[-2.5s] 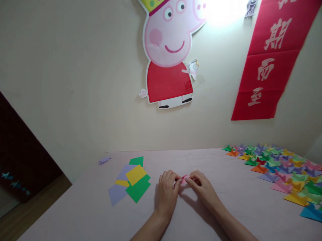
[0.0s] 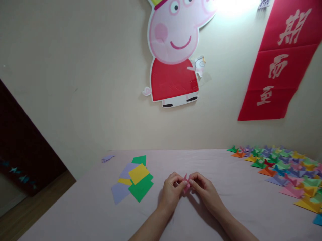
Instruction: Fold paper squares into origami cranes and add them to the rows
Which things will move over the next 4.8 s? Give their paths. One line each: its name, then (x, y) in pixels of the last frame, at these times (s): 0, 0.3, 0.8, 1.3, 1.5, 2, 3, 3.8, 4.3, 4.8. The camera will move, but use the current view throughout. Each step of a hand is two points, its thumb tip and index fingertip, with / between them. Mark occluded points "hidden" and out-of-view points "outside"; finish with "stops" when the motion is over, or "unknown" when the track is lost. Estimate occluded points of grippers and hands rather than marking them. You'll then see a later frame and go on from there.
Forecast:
pink origami crane: (186, 183) (186, 183) (184, 179) (186, 182) (185, 181) (187, 183) (189, 183) (190, 181) (190, 182) (193, 185)

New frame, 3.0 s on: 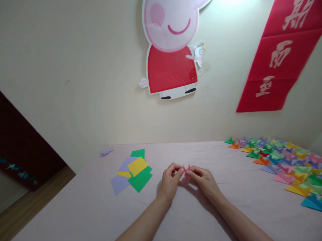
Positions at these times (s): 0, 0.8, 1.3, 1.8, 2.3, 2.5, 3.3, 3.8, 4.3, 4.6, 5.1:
left hand: (184, 170)/(183, 172) (187, 172)/(186, 177) (187, 171)/(185, 177) (188, 176)/(188, 182) (189, 176)/(188, 182) (188, 173)/(187, 180) (185, 171)/(184, 174) (184, 170)/(183, 175) (186, 168)/(185, 175) (187, 169)/(185, 176) (188, 171)/(186, 174)
right hand: (186, 171)/(188, 178) (187, 169)/(192, 177) (188, 169)/(190, 177) (189, 168)/(190, 174) (191, 167)/(190, 168) (189, 168)/(189, 172) (187, 170)/(189, 174) (187, 171)/(186, 175) (187, 171)/(186, 174) (188, 171)/(186, 175) (187, 171)/(188, 176)

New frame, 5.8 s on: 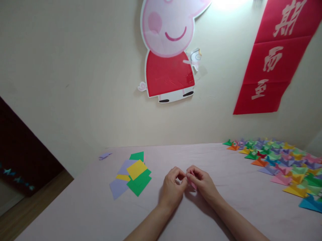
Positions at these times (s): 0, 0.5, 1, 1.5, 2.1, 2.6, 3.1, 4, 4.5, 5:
pink origami crane: (191, 181) (191, 180) (190, 179) (191, 180) (184, 175) (182, 174) (185, 174) (185, 171) (185, 173) (186, 177)
left hand: (186, 177)/(186, 181) (184, 173)/(186, 179) (186, 174)/(186, 177) (183, 174)/(184, 179) (182, 171)/(180, 177) (180, 170)/(179, 178) (186, 174)/(182, 179) (184, 174)/(182, 175) (185, 175)/(178, 171) (189, 182)/(185, 186)
right hand: (185, 173)/(189, 179) (186, 171)/(189, 177) (186, 171)/(189, 177) (185, 172)/(189, 178) (188, 171)/(186, 168) (185, 174)/(186, 176) (186, 172)/(192, 174) (186, 172)/(188, 176) (184, 174)/(185, 173) (186, 173)/(189, 179)

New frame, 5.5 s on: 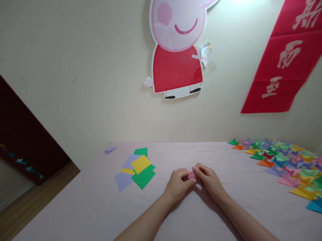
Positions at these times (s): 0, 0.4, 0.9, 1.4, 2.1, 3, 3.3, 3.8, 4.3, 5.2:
pink origami crane: (192, 175) (191, 174) (191, 169) (193, 172) (190, 172) (241, 151) (243, 152) stops
left hand: (195, 180)/(189, 184) (194, 179)/(191, 184) (192, 174)/(190, 180) (194, 177)/(194, 182) (190, 175)/(191, 180) (187, 175)/(192, 177) (187, 176)/(192, 177) (187, 176)/(192, 177) (179, 174)/(185, 173) (142, 169)/(140, 164)
right hand: (192, 167)/(197, 178) (192, 167)/(193, 172) (196, 165)/(196, 166) (195, 165)/(198, 170) (193, 175)/(194, 181) (246, 148)/(250, 152) (246, 148)/(250, 153) (267, 135)/(272, 137) (190, 182)/(187, 178) (196, 181)/(191, 176)

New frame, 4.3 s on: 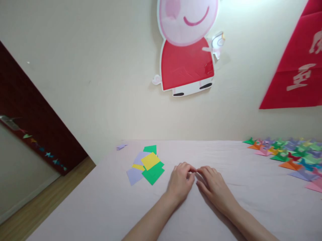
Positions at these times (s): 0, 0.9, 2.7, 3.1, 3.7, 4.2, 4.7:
purple paper square: (140, 158) (140, 158) (143, 155) (142, 155) (144, 156) (151, 150) (195, 170)
left hand: (190, 172)/(195, 172) (151, 165)/(150, 161) (139, 156)/(141, 151) (139, 157)/(139, 151) (139, 159)/(141, 150) (148, 145)/(149, 152) (190, 164)/(191, 170)
right hand: (201, 180)/(197, 176) (208, 180)/(202, 175) (208, 179)/(201, 174) (208, 180)/(202, 176) (205, 180)/(201, 178) (204, 175)/(200, 168) (205, 171)/(202, 175)

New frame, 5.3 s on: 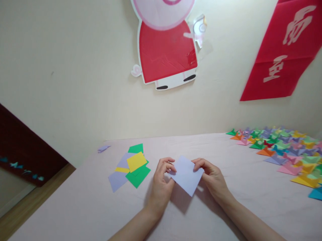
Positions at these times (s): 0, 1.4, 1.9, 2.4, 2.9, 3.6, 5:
purple paper square: (186, 175) (192, 183) (189, 182) (191, 181) (191, 182) (195, 182) (193, 193)
left hand: (173, 176)/(175, 174) (185, 198)/(190, 181) (191, 206)/(191, 188) (191, 204)/(194, 187) (191, 206)/(195, 189) (194, 205)/(193, 193) (189, 216)/(187, 182)
right hand: (194, 170)/(196, 173) (199, 180)/(199, 184) (196, 178)/(195, 180) (196, 178)/(194, 181) (195, 177)/(194, 181) (194, 185)/(193, 181) (205, 192)/(195, 194)

